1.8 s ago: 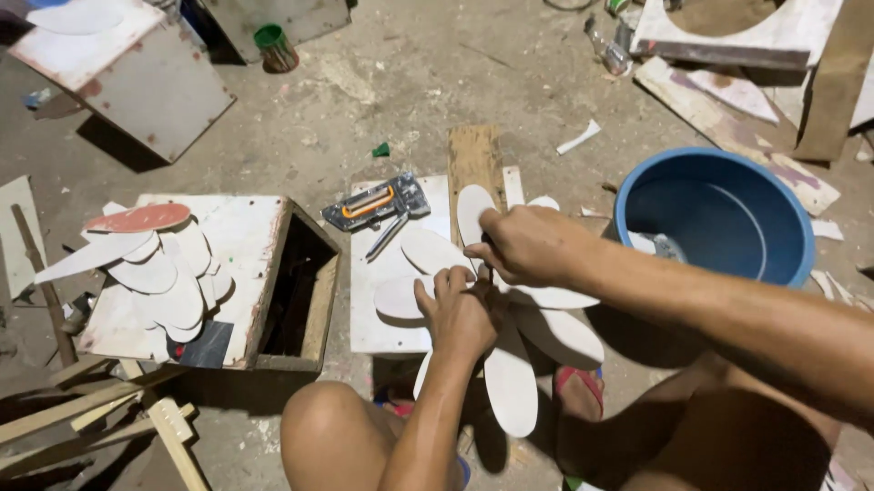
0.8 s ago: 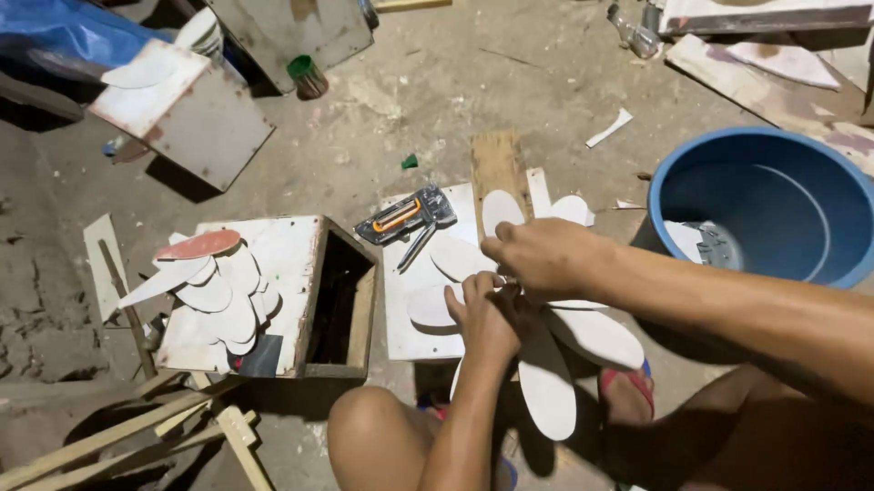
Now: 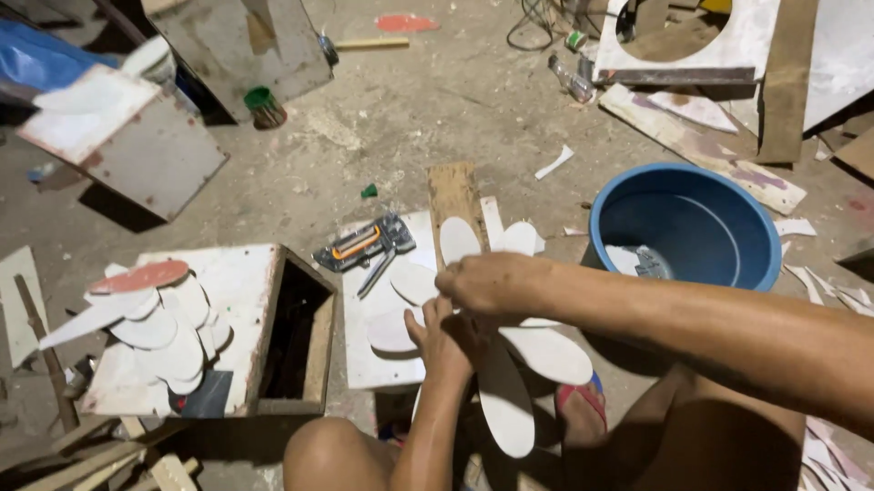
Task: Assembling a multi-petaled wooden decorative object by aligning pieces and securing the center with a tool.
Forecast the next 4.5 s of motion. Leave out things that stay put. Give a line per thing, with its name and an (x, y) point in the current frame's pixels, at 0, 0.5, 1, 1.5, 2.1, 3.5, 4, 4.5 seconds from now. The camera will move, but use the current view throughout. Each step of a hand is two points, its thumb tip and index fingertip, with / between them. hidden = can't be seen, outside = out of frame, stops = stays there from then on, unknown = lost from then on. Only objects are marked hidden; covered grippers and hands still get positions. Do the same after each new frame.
black-handled screwdriver: hidden hidden hidden hidden (455, 296) (479, 288) (471, 292) (456, 285)
left hand: (483, 323)/(478, 320) (482, 319)/(475, 314) (481, 325)/(476, 314) (483, 320)/(473, 303) (474, 319)/(474, 302) (489, 332)/(479, 319) (483, 309)/(474, 287) (471, 282)/(458, 260)
right hand: (457, 306)/(458, 295) (446, 304)/(451, 279) (461, 280)/(457, 267) (470, 283)/(488, 269) (422, 313)/(436, 322) (460, 301)/(466, 307) (460, 297)/(436, 284) (484, 358)/(494, 318)

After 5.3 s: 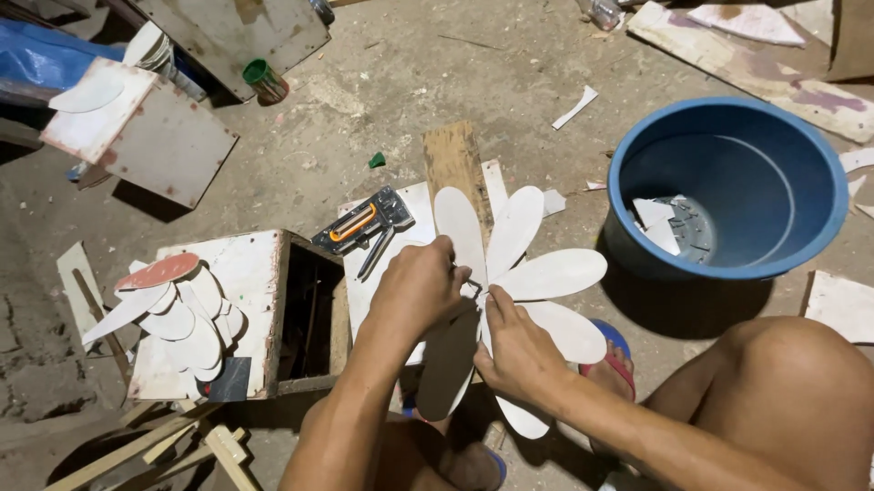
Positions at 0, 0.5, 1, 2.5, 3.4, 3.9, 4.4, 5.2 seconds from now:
large four-petal wooden flower: (482, 292) (485, 292) (483, 291) (523, 226) (503, 361) (544, 360) (615, 329) (499, 328)
small four-petal wooden flower: (483, 281) (483, 281) (483, 281) (483, 281) (483, 281) (483, 281) (489, 253) (433, 217)
black-handled screwdriver: (460, 278) hidden hidden hidden (323, 423) (400, 382) (449, 332) (446, 360)
left hand: (463, 275)/(446, 267) (470, 284)/(467, 269) (480, 261)/(447, 244) (500, 310)/(487, 269) (351, 419)/(374, 389) (419, 383)/(424, 362) (465, 336)/(461, 341) (448, 376)/(446, 349)
right hand: (483, 350)/(489, 297) (493, 360)/(496, 307) (485, 350)/(491, 309) (516, 273)/(538, 218) (508, 398)/(525, 379) (557, 373)/(588, 358) (625, 346)/(660, 336) (522, 346)/(547, 340)

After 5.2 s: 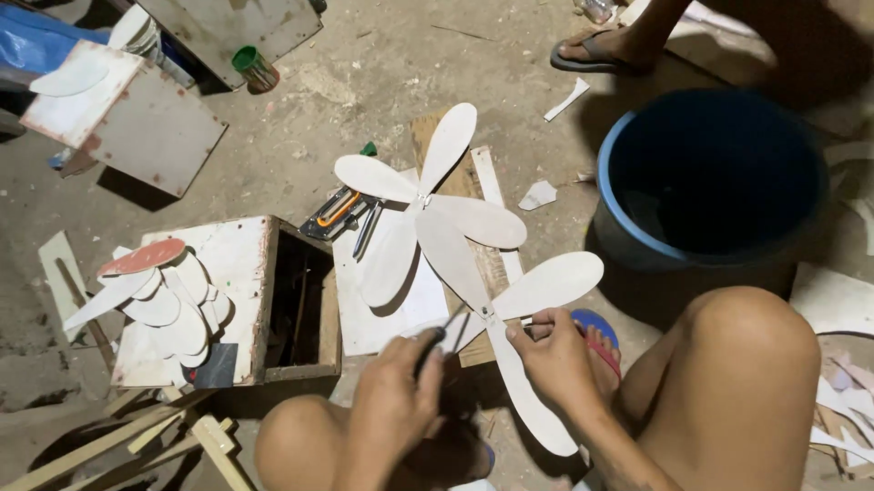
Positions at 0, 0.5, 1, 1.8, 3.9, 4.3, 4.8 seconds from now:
large four-petal wooden flower: (489, 312) (487, 321) (486, 335) (489, 392) (491, 400) (506, 333) (511, 337)
black-handled screwdriver: (436, 340) (432, 346) (459, 337) (442, 414) (457, 472) (449, 364) (461, 361)
left hand: (437, 355)/(436, 329) (442, 355)/(436, 332) (476, 343)/(464, 330) (470, 418)/(461, 405) (489, 412)/(486, 416) (448, 397)/(436, 353) (457, 377)/(456, 358)
right hand: (512, 330)/(537, 324) (518, 331)/(530, 336) (506, 361)/(531, 350) (503, 412)/(492, 379) (523, 429)/(523, 416) (510, 348)/(503, 344) (520, 350)/(520, 346)

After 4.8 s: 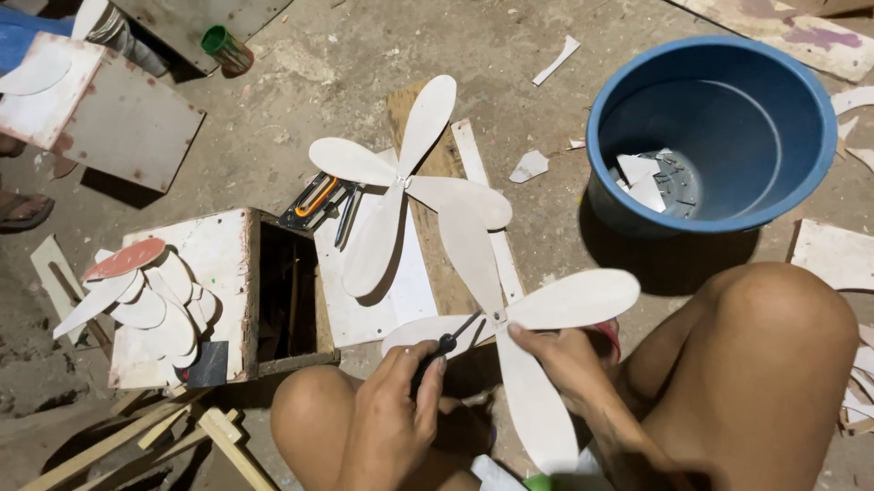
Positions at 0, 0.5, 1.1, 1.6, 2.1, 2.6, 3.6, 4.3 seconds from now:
large four-petal wooden flower: (498, 318) (486, 324) stops
black-handled screwdriver: (441, 349) (452, 350) (462, 341) (463, 345) (472, 337) (470, 338) (469, 329) (477, 335)
left hand: (437, 366)/(437, 347) (448, 359)/(447, 352) (465, 344)/(433, 351) (476, 352)/(443, 339) (460, 340)/(461, 313) (466, 340)/(439, 285) (449, 344)/(443, 332) (458, 351)/(459, 328)
right hand: (508, 331)/(509, 327) (496, 336)/(501, 323) (493, 334)/(499, 326) (493, 331)/(502, 320) (490, 328)/(501, 317) (491, 328)/(504, 314) (491, 329)/(501, 318) (490, 337)/(500, 324)

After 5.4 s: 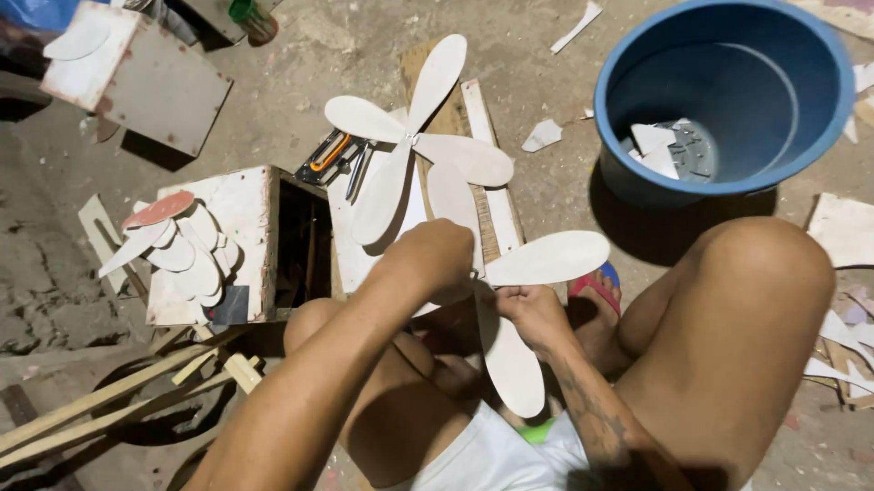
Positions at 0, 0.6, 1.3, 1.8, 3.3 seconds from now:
left hand: (457, 282)/(455, 272) (445, 282)/(442, 274) (449, 271)/(439, 270) (489, 282)/(484, 281) (454, 291)/(444, 285)
right hand: (484, 301)/(491, 299) (484, 302)/(490, 299) (483, 304)/(488, 301) (488, 298)/(488, 296) (490, 328)/(480, 294)

